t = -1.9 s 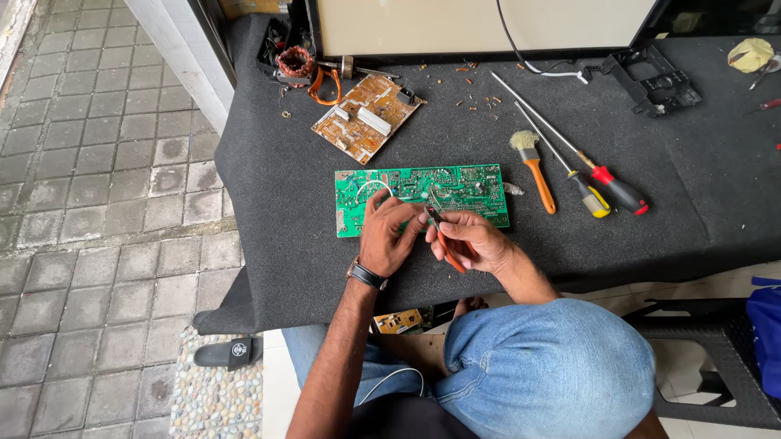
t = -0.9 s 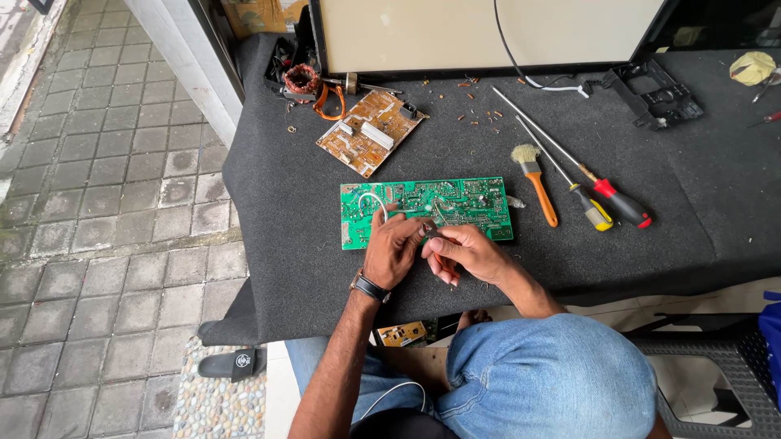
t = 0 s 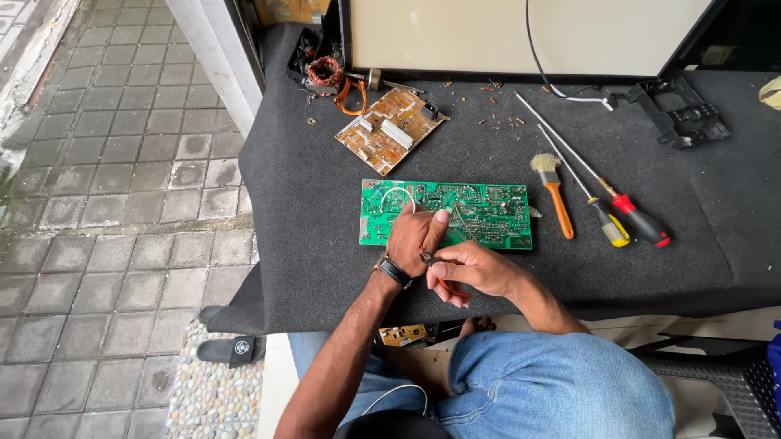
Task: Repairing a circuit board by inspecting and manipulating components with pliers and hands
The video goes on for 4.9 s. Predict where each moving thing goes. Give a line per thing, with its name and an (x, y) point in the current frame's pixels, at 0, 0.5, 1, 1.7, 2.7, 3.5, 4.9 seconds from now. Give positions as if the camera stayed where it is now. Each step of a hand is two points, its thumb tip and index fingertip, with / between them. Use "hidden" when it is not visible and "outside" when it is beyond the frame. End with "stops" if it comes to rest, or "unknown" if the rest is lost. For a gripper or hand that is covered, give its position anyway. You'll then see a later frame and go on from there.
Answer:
orange-handled pliers: (442, 270) (440, 277) (445, 279) (467, 334) (476, 232) (474, 228) (457, 228)
left hand: (448, 214)/(434, 244) (432, 207)/(425, 243) (438, 207)/(427, 245) (423, 186)/(415, 223) (438, 236)/(434, 229) (442, 226)/(443, 229) (441, 229)/(431, 241)
right hand: (432, 268)/(433, 289) (425, 280)/(430, 296) (430, 285)/(444, 303) (459, 357)/(465, 366) (461, 238)/(457, 226) (467, 227)/(458, 211) (455, 226)/(443, 209)

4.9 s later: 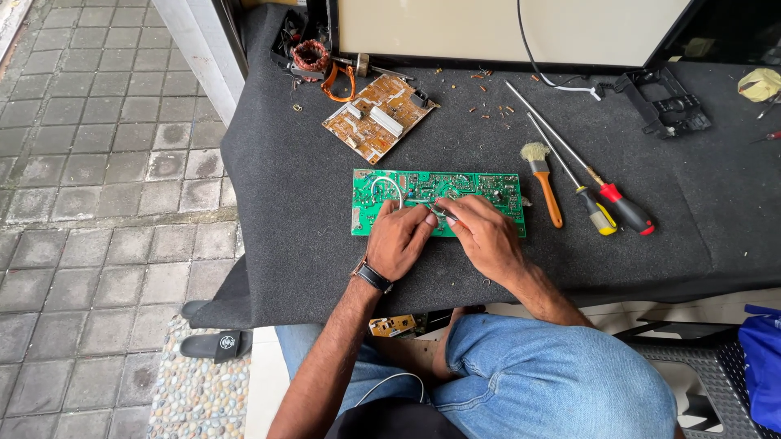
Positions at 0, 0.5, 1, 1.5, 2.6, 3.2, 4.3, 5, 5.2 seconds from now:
right hand: (450, 216)/(437, 199) (450, 214)/(439, 197) (448, 216)/(437, 197) (444, 218)/(450, 212) (439, 216)/(437, 201) (438, 218)/(433, 202) (439, 220)/(433, 200) (440, 219)/(433, 202) (441, 220)/(436, 209)

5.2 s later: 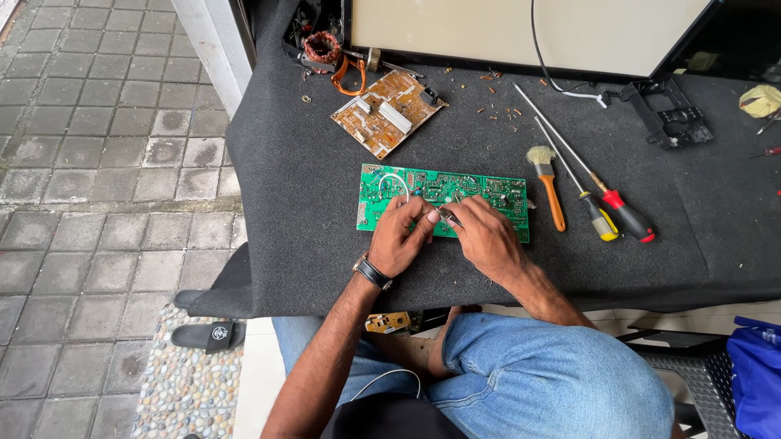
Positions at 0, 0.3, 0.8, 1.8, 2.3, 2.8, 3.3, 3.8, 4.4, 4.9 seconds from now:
left hand: (438, 214)/(432, 228) (439, 215)/(433, 224) (437, 215)/(431, 223) (438, 214)/(417, 238) (435, 210)/(422, 237) (432, 207)/(418, 235) (433, 208)/(418, 237) (425, 204)/(426, 222) stops
right hand: (448, 218)/(442, 207) (447, 221)/(444, 210) (447, 218)/(440, 203) (439, 220)/(446, 235) (436, 215)/(437, 236) (436, 210)/(432, 224) (437, 214)/(430, 225) (446, 216)/(437, 222) (443, 219)/(438, 226) (443, 217)/(445, 234)

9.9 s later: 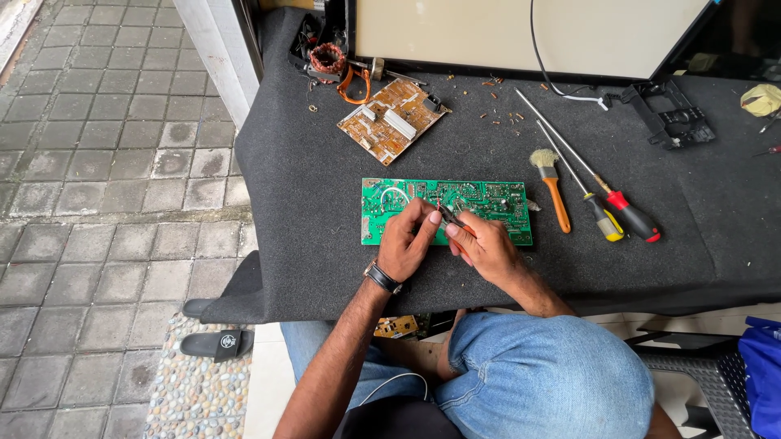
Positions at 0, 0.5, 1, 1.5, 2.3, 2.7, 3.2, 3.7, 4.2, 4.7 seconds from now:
orange-handled pliers: (458, 223) (457, 223) (458, 224) (463, 223) (452, 202) (448, 197) (448, 194) (457, 195) (461, 201) (469, 201)
left hand: (437, 214)/(435, 224) (434, 212)/(433, 220) (435, 212)/(433, 221) (445, 215)/(437, 230) (431, 202)/(431, 223) (430, 201)/(432, 221) (430, 199)/(431, 217) (429, 204)/(433, 222) (439, 209)/(441, 222) (439, 210)/(441, 224)
right hand: (453, 225)/(458, 246) (451, 224)/(454, 240) (452, 225)/(451, 236) (458, 222)/(457, 226) (445, 202)/(446, 209) (447, 197)/(446, 205) (444, 190)/(445, 199) (455, 197)/(453, 194) (460, 201)/(454, 188) (465, 199)/(458, 185)

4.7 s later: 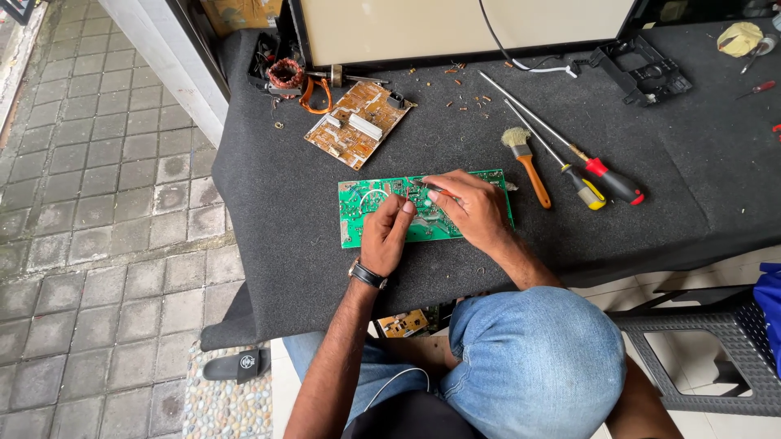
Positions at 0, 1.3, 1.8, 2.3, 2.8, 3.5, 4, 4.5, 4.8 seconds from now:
left hand: (409, 204)/(413, 218) (413, 207)/(417, 220) (418, 207)/(419, 203) stops
right hand: (431, 189)/(422, 176) (428, 194)/(416, 180) (436, 195)/(425, 179) (430, 198)/(424, 177) (430, 196)/(418, 168) (428, 199)/(416, 178) (427, 200)/(429, 197) (425, 201)/(413, 176) (425, 202)/(413, 178)

